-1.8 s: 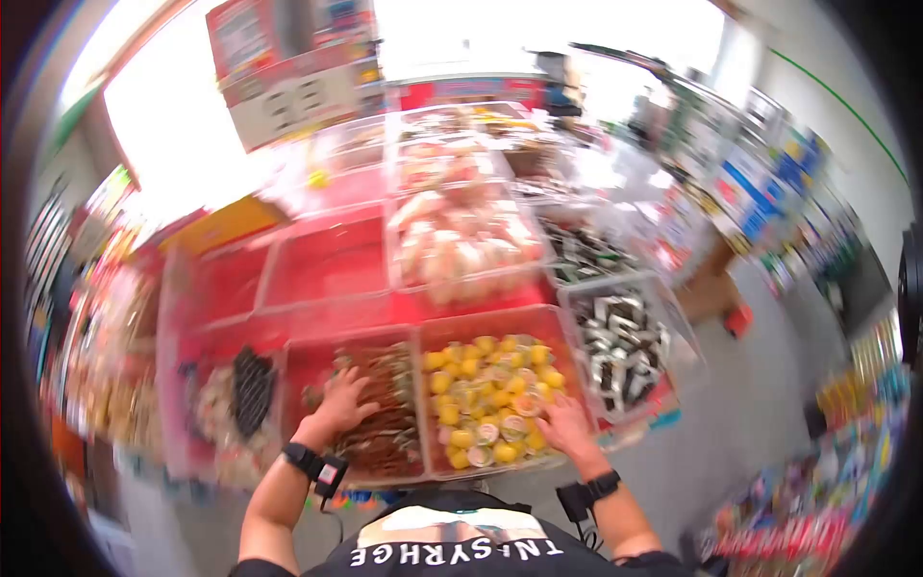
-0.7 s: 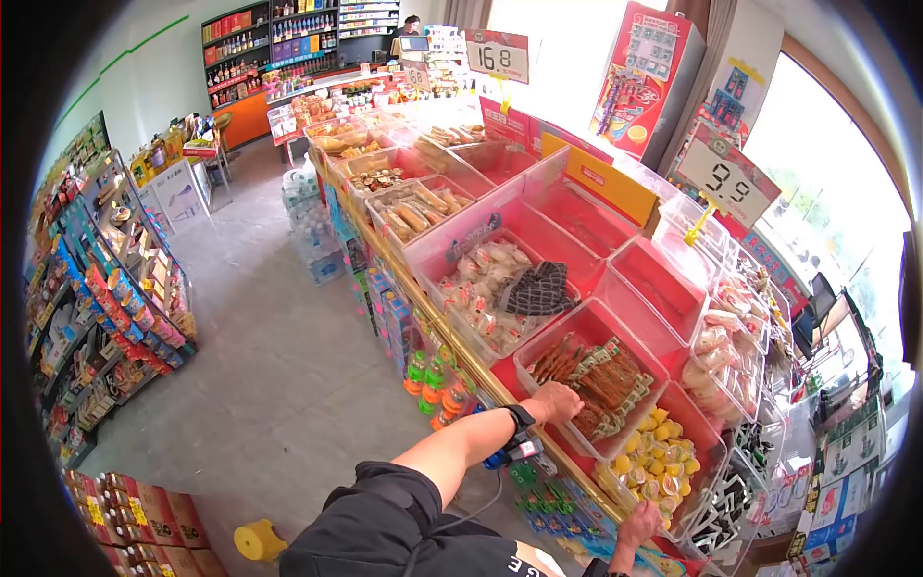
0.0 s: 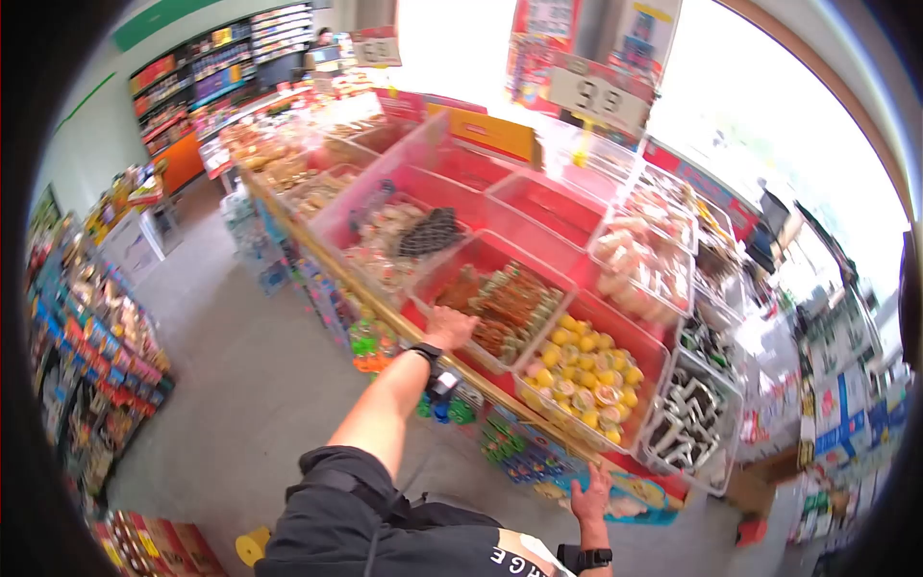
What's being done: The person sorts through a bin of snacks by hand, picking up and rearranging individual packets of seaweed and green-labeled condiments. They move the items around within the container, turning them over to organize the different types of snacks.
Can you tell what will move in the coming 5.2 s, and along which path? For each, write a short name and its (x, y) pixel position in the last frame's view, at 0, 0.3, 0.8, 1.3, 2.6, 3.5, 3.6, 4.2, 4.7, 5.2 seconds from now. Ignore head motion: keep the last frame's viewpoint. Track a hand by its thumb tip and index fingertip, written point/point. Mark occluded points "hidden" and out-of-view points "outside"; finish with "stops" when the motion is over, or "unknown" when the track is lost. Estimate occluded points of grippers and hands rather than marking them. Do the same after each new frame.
dark checked cloth: (430, 232) (430, 232) (447, 223) (478, 191) (651, 395) stops
stack of seaweed packets: hidden hidden hidden hidden hidden hidden hidden (730, 324) (723, 312) (728, 299)
left hand: (475, 324)/(467, 328) (472, 321)/(461, 325) (442, 241)/(442, 235) (468, 186)/(467, 183) (722, 428)/(722, 415) (723, 419)/(714, 411) (719, 414)/(710, 412) (739, 366)/(729, 362) (732, 314)/(718, 311) (735, 312)/(722, 311)
right hand: (574, 486)/(591, 467) outside (568, 564)/(565, 565) outside (723, 565)/(720, 567) (747, 343)/(744, 337) (740, 348)/(733, 337) (733, 316)/(725, 319) (724, 295)/(714, 307) (736, 300)/(728, 302)

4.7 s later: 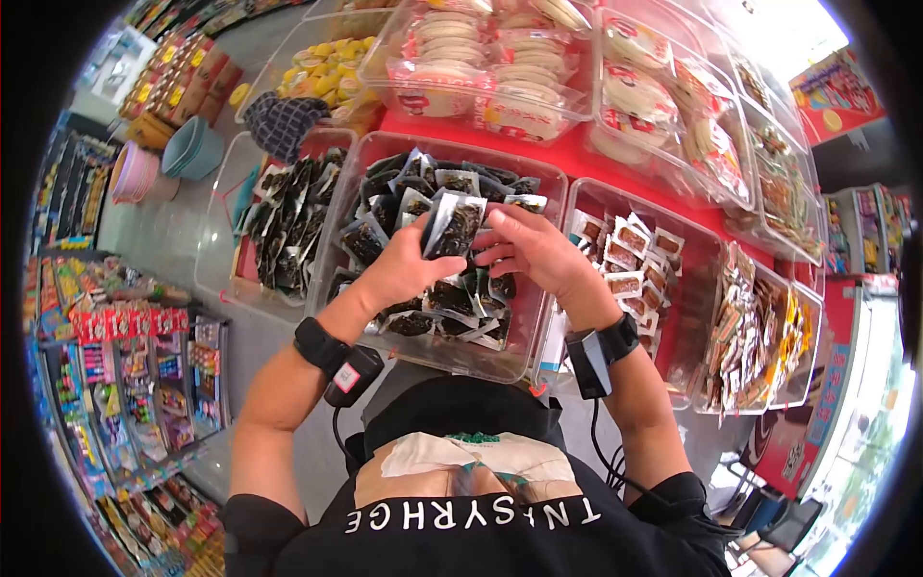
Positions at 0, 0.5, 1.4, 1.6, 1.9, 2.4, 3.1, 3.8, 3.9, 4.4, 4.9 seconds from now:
stack of seaweed packets: (454, 226) (486, 226) (514, 233) (517, 229) (536, 240) (474, 244) (484, 243) (486, 234) (492, 236) (553, 246) (541, 262)
left hand: (463, 267)/(463, 222) (472, 278)/(461, 231) (471, 262)/(450, 276) (501, 289)/(467, 297) (489, 296)/(473, 293) (441, 215)/(450, 223) (413, 207)/(422, 188) (451, 220)/(442, 215) (457, 221)/(449, 217) (485, 327)/(498, 307) (466, 332)/(502, 309)
right hand: (497, 213)/(482, 218) (467, 234)/(464, 216) (502, 240)/(500, 217) (504, 236)/(503, 211) (526, 249)/(522, 225) (494, 235)/(466, 220) (537, 234)/(490, 214) (522, 216)/(478, 206) (537, 217)/(487, 207) (619, 245)/(571, 225) (607, 257)/(556, 233)

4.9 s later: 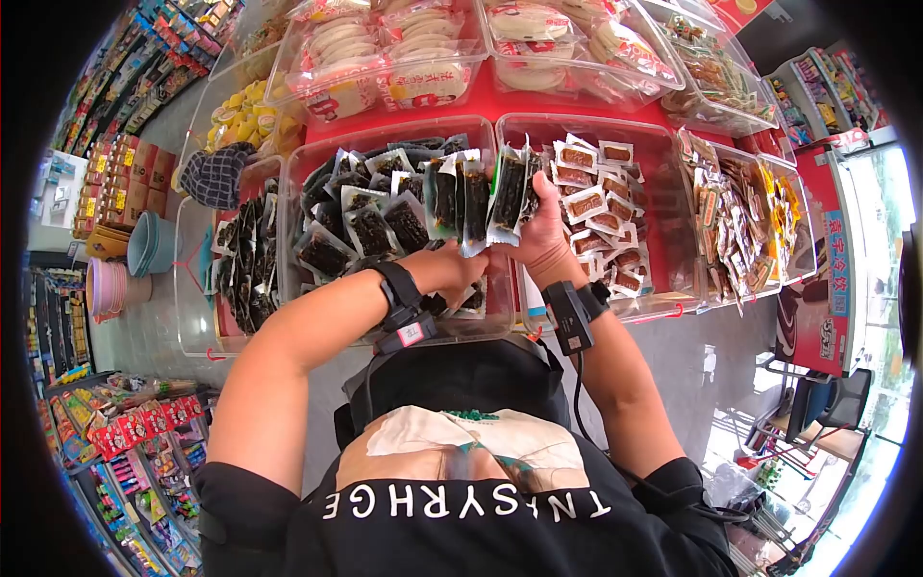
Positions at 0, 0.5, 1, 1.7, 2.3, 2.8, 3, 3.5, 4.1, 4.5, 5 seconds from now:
stack of seaweed packets: (483, 199) (458, 210) (418, 310) (427, 309) (414, 303) (420, 307) stops
green-backed seaweed packet: hidden (401, 290) (356, 273) (336, 261) (331, 263) (333, 261) (334, 261) (334, 265) (333, 269) (331, 275) (331, 277)
left hand: (448, 307)/(476, 273) (393, 277)/(416, 280) (354, 259)/(379, 258) (364, 243)/(368, 234) (357, 250)/(370, 238) (357, 248)/(370, 240) (357, 247)/(370, 240) (357, 246)/(371, 240) (356, 251)/(369, 243) (352, 252)/(366, 246) (349, 255)/(366, 244)
right hand: (546, 169)/(488, 167) (522, 185)/(474, 183) (461, 325)/(434, 292) (474, 313)/(443, 284) (450, 296)/(447, 269) (439, 274)/(460, 259) (439, 260)/(451, 244) (433, 256)/(424, 240) (439, 258)/(432, 249) (446, 257)/(429, 253) (435, 215)/(427, 201)

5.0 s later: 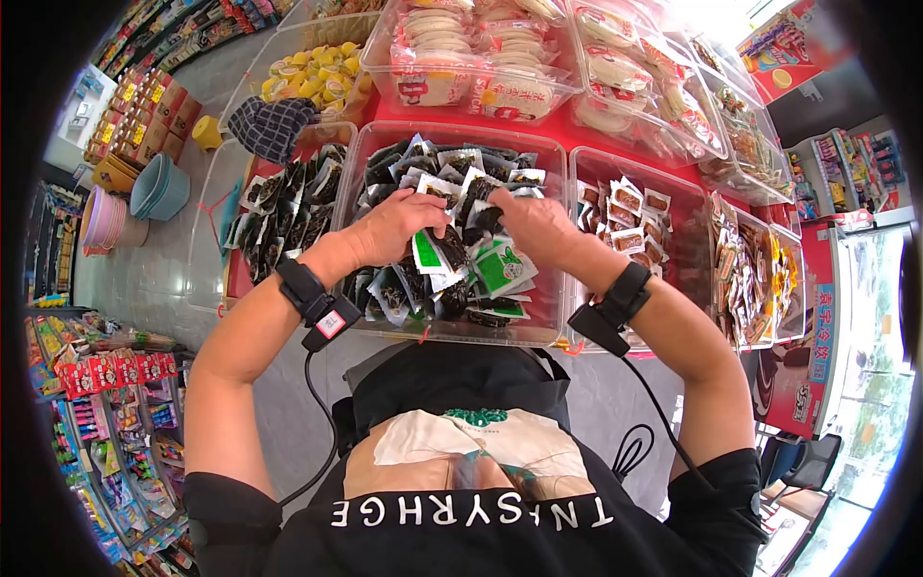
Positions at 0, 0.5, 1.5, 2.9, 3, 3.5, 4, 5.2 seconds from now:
green-backed seaweed packet: (430, 252) (423, 250) (423, 276) (423, 276) (423, 276) (423, 276) hidden hidden
green-backed seaweed packet: hidden hidden hidden (485, 217) (481, 219) (488, 223) (512, 254) (508, 261)
left hand: (414, 240)/(438, 233) (411, 238)/(444, 224) (416, 245)/(424, 245) (456, 219)/(456, 207) (456, 222)/(455, 210) (464, 223)/(465, 211) (489, 281)/(500, 269) (427, 298)/(458, 261)
right hand: (507, 221)/(502, 207) (498, 281)/(484, 253) (508, 306)/(492, 262) (509, 289)/(498, 267) (512, 298)/(497, 278) (505, 287)/(498, 274) (512, 294)/(506, 280) (514, 215)/(521, 167)

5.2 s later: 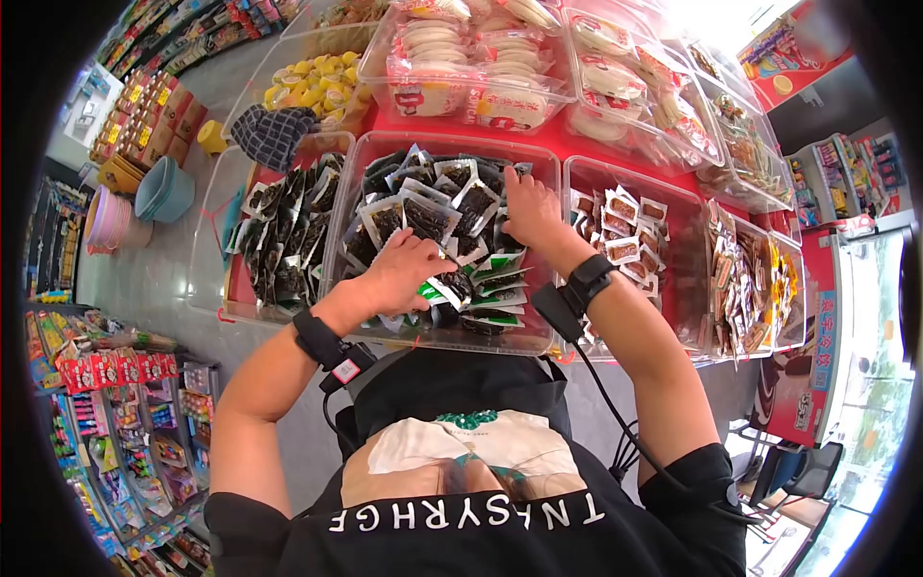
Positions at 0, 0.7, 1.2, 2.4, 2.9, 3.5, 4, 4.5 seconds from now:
clear seaweed packet: (503, 224) (505, 217) (480, 221) (506, 273) hidden hidden hidden hidden
left hand: (421, 305)/(451, 269) (429, 300)/(456, 259) (473, 206)/(481, 203) (484, 292)/(513, 277) (480, 214)/(484, 192) (480, 228)/(483, 194) (506, 203)/(508, 172) (499, 257)/(517, 253)
right hand: (508, 224)/(515, 177) (511, 226)/(530, 206) (491, 202)/(489, 211) (514, 249)/(499, 214) (506, 293)/(490, 252) (508, 264)/(485, 241) (500, 262)/(496, 254) (519, 271)/(513, 254)

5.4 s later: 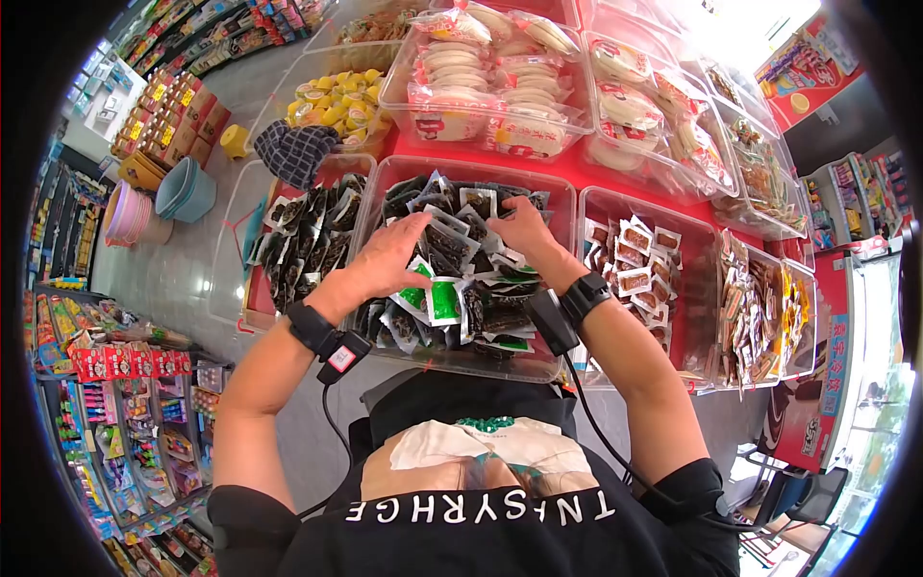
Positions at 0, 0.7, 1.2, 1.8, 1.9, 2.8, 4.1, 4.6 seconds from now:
green-backed seaweed packet: (503, 219) (518, 211) (510, 261) hidden hidden hidden hidden hidden
dark seaweed packet: hidden hidden hidden hidden hidden (481, 232) (507, 211) (540, 213)
left hand: (427, 282)/(431, 216) (424, 281)/(428, 222) (432, 272)/(447, 212) (438, 311)/(467, 306) (443, 305)/(466, 301) (456, 236)/(456, 222) (492, 227)/(488, 218) (513, 254)/(511, 242)
right hand: (487, 222)/(505, 207) (534, 207)/(537, 203) (514, 258)/(511, 252) (502, 280)/(512, 275) (507, 293)/(512, 288) (522, 245)/(510, 238) (517, 196)/(537, 206) (552, 211)/(555, 198)

